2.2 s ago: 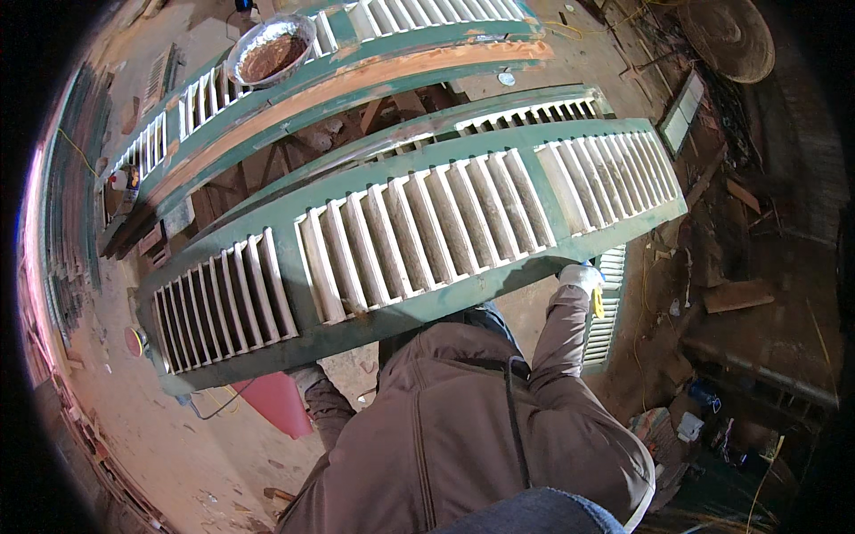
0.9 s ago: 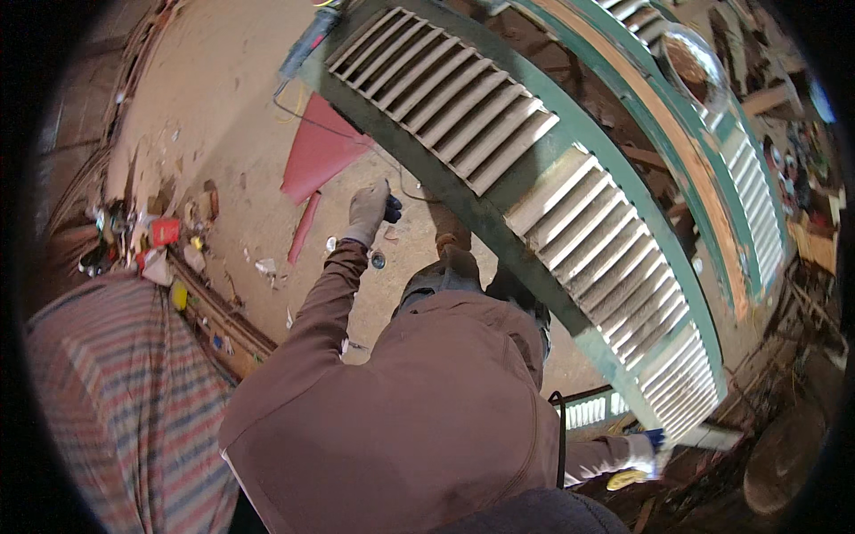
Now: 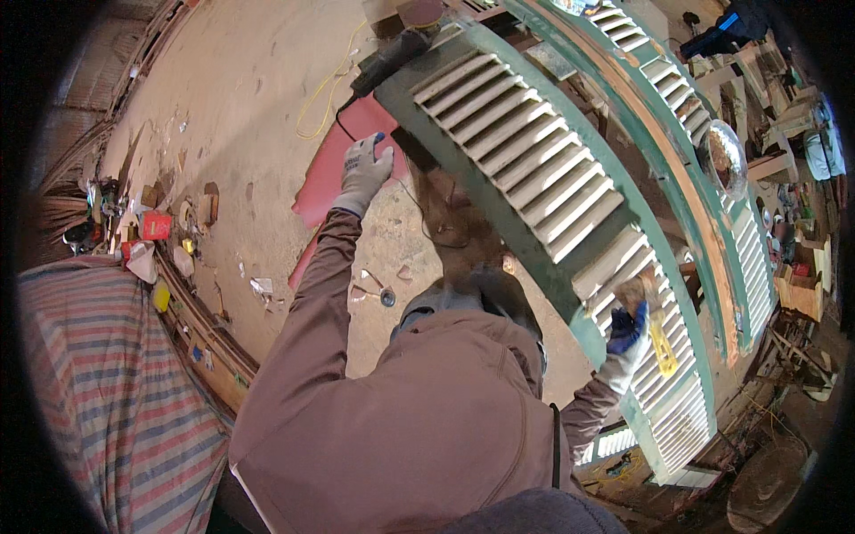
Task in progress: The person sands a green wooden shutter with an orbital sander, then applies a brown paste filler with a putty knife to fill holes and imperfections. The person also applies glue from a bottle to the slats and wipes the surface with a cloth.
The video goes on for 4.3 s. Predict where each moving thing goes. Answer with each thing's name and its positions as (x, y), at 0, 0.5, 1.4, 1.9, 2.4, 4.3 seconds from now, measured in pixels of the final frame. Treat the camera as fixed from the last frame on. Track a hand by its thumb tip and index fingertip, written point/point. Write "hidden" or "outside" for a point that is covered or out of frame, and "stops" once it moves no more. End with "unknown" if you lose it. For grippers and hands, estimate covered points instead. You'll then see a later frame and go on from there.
yellow-handled putty knife: (655, 327) (598, 235) (674, 219) (738, 192) hidden hidden
electric disc sander: (393, 59) (396, 46) stops
round tin of brown filler powder: hidden (573, 1) (573, 1) (573, 1) (573, 1) (503, 162)
white glue bottle with red nozzle: hidden (596, 3) (596, 3) (596, 3) (596, 3) (549, 155)
left hand: (388, 152)/(378, 136) (376, 110)/(374, 65) (368, 80)/(357, 47) (375, 162)/(369, 130) (404, 150)/(393, 122) (516, 122)/(521, 111)
right hand: (642, 312)/(641, 298) (594, 227)/(590, 220) (671, 208)/(665, 215) (740, 197)/(747, 182) (617, 42)/(634, 40) (529, 149)/(565, 160)

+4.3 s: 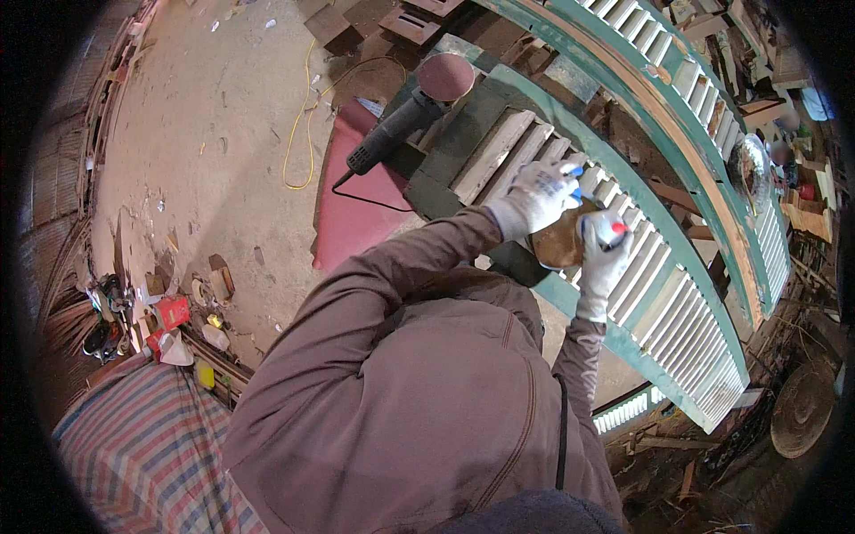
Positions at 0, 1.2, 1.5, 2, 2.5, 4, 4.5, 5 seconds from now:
white glue bottle with red nozzle: (608, 230) (626, 269) (619, 267) (618, 271) (616, 269) (527, 90) (545, 103) (549, 104)
left hand: (564, 186)/(565, 168) (511, 143)/(505, 103) (517, 131)/(501, 86) (521, 117)/(490, 75) (510, 153)/(506, 108) (503, 173)/(482, 122) (504, 172)/(482, 121) unknown
right hand: (585, 220)/(616, 217) (612, 263)/(642, 263) (603, 264)/(633, 264) (599, 267)/(633, 269) (596, 264)/(633, 261) (533, 104)/(527, 72) (552, 117)/(545, 84) (555, 120)/(549, 85)

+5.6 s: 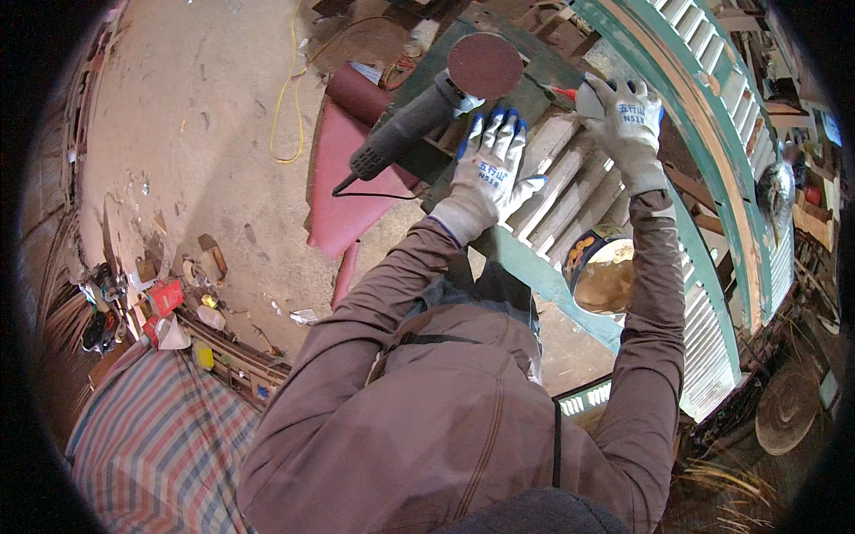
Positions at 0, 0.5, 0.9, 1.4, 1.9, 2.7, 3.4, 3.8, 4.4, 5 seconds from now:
white glue bottle with red nozzle: (590, 100) (615, 120) (699, 282) (695, 304) (648, 342) (599, 337) (533, 296) (507, 281) (502, 276) (472, 231)
left hand: (540, 179)/(519, 121) (548, 202)/(541, 150) (605, 264)/(610, 248) (626, 238)/(621, 237) (459, 194)/(454, 182) (471, 226)/(457, 166) (468, 263)/(479, 207) (470, 223)/(473, 166) (468, 248)/(485, 196) (389, 238)/(379, 192)
right hand: (593, 108)/(590, 74) (607, 134)/(622, 96) (677, 279)/(711, 264) (677, 306)/(710, 289) (630, 344)/(673, 329) (570, 339)/(624, 320) (502, 306)/(550, 276) (478, 293)/(522, 261) (472, 285)/(516, 257) (453, 239)/(498, 215)

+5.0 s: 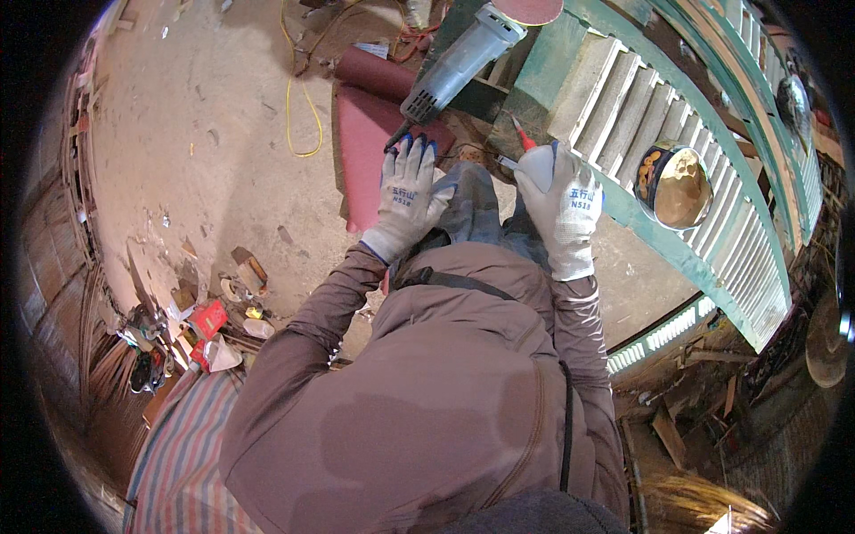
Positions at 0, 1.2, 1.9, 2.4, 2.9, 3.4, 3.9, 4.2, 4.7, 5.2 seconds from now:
white glue bottle with red nozzle: (538, 164) (547, 176) (593, 226) (619, 254) (658, 308) (673, 286) (653, 281) (647, 274) (621, 251) (602, 241)
left hand: (449, 189)/(431, 143) (449, 181)/(438, 146) (539, 239)/(551, 185) (512, 198)/(503, 188) (671, 187)/(677, 179) (679, 184)/(689, 176) (495, 137)/(486, 129) (507, 141)/(493, 121) (510, 168)/(509, 131) (513, 160)/(485, 114)
right hand: (520, 176)/(562, 144) (530, 184)/(571, 159) (573, 229)/(608, 212) (599, 255)/(631, 241) (654, 301)/(674, 296) (665, 284)/(688, 274) (639, 279)/(667, 265) (631, 273)/(661, 258) (601, 257)/(635, 234) (579, 249)/(614, 222)

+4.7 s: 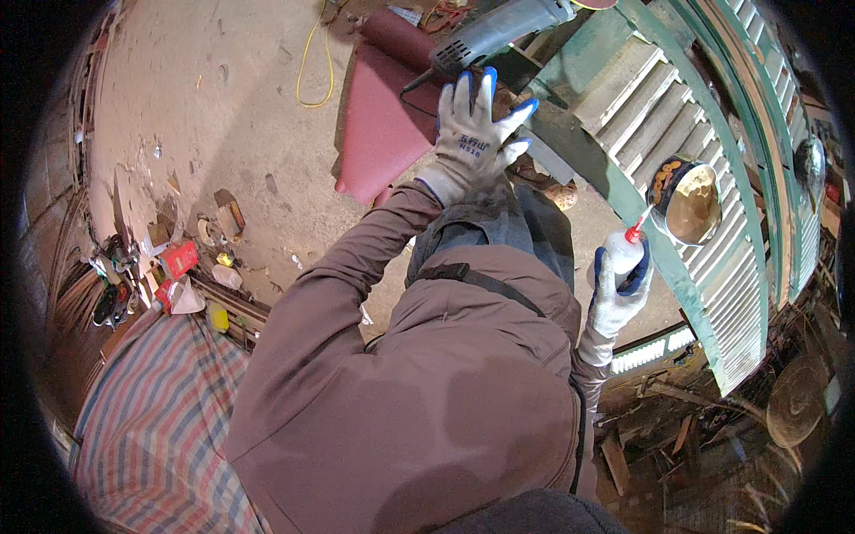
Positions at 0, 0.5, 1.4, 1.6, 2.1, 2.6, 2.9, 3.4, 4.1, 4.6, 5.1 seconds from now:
white glue bottle with red nozzle: (623, 252) (606, 237) (570, 203) (564, 185) (555, 154) (558, 152) (556, 155) (558, 152) (562, 181) (584, 263) (594, 309)
left hand: (525, 144)/(533, 105) (530, 137)/(512, 84) (527, 137)/(507, 86) (530, 137)/(515, 89) (475, 130)/(460, 103) (463, 123)/(452, 101) (459, 124)/(449, 105) (458, 125)/(449, 106) (453, 123)/(446, 106) (452, 106)/(450, 118) (521, 108)/(515, 71)
right hand: (602, 253)/(640, 239) (581, 239)/(620, 221) (546, 206)/(593, 180) (540, 189)/(587, 162) (536, 162)/(576, 133) (541, 158)/(580, 130) (538, 162)/(576, 133) (541, 160)/(578, 129) (539, 188)/(580, 159) (562, 260)/(597, 251) (580, 302)/(606, 302)

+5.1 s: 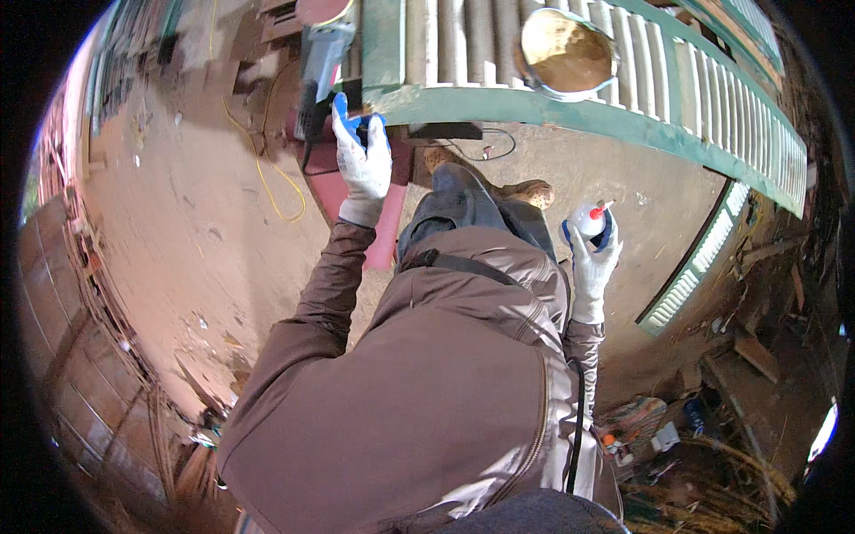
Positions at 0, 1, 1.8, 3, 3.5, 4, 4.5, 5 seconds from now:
white glue bottle with red nozzle: (589, 222) (677, 254) (679, 228) (719, 202) (703, 197) (704, 197) (705, 196) (699, 185)
left hand: (377, 118)/(354, 97) (540, 62)/(527, 35) (550, 50)/(541, 43) (667, 158)/(662, 113) (658, 163)/(646, 118) (658, 168)/(651, 124) (665, 167)/(656, 119) (666, 178)/(661, 135)
right hand: (570, 225)/(599, 207) (666, 258)/(684, 246) (668, 228)/(685, 219) (711, 205)/(721, 189) (694, 204)/(706, 184) (695, 204)/(709, 183) (695, 203)/(710, 182) (690, 193)/(703, 169)

